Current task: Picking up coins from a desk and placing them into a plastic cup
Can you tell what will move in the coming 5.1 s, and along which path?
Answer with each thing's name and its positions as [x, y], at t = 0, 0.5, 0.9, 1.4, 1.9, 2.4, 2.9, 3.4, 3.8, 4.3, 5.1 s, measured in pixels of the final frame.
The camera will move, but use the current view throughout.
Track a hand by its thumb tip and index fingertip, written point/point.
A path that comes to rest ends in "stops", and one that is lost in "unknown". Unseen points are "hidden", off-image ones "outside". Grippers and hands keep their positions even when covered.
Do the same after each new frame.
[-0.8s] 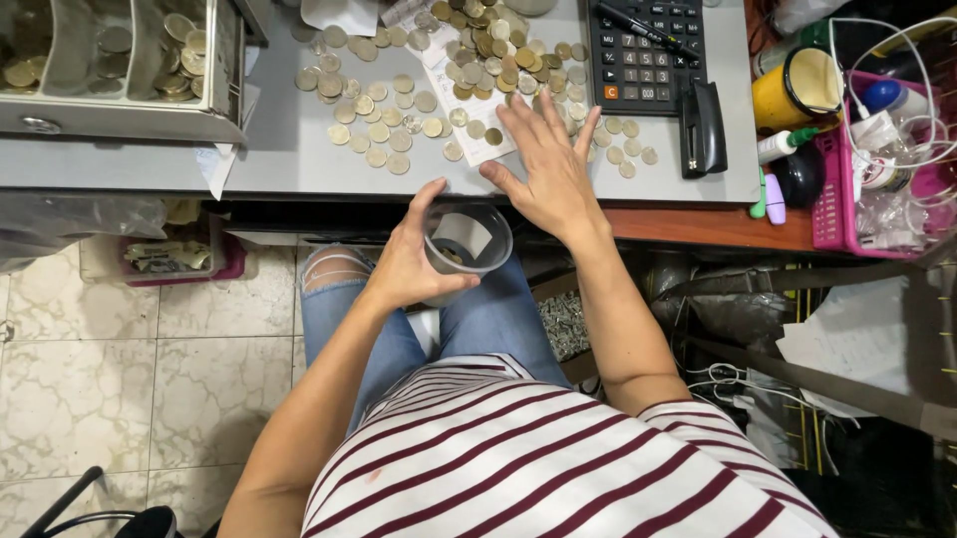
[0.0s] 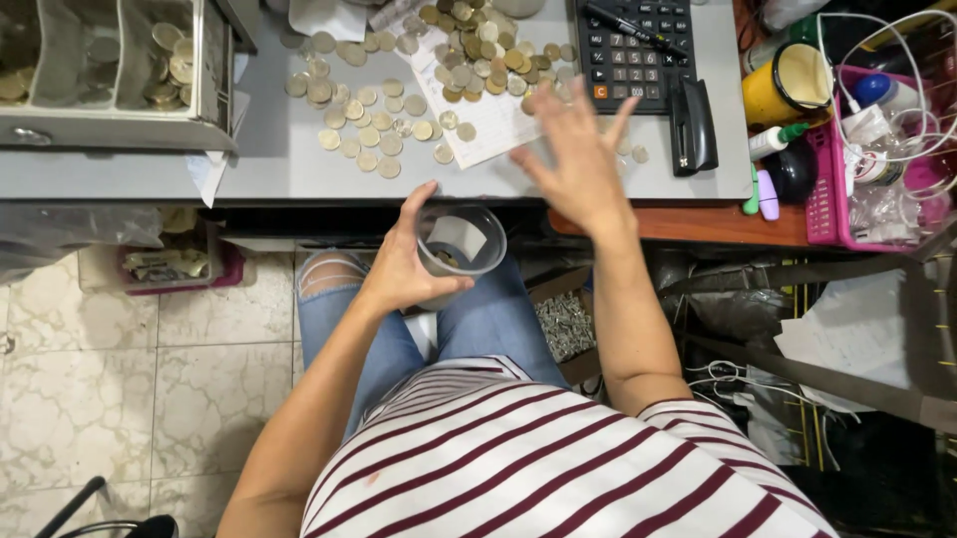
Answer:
bunch of mixed coins: [498, 69] [498, 69] [498, 69] [498, 69] [498, 69] [498, 69] [498, 69] [498, 67] [488, 121] stops
right hand: [506, 148]/[525, 90] [487, 154]/[510, 91] [486, 200]/[489, 146] [477, 182]/[492, 125] [464, 217]/[465, 154] [458, 199]/[466, 125] [462, 203]/[469, 137] [477, 94]/[511, 31] [493, 174]/[514, 93] [444, 227]/[460, 157] [488, 214]/[508, 150]

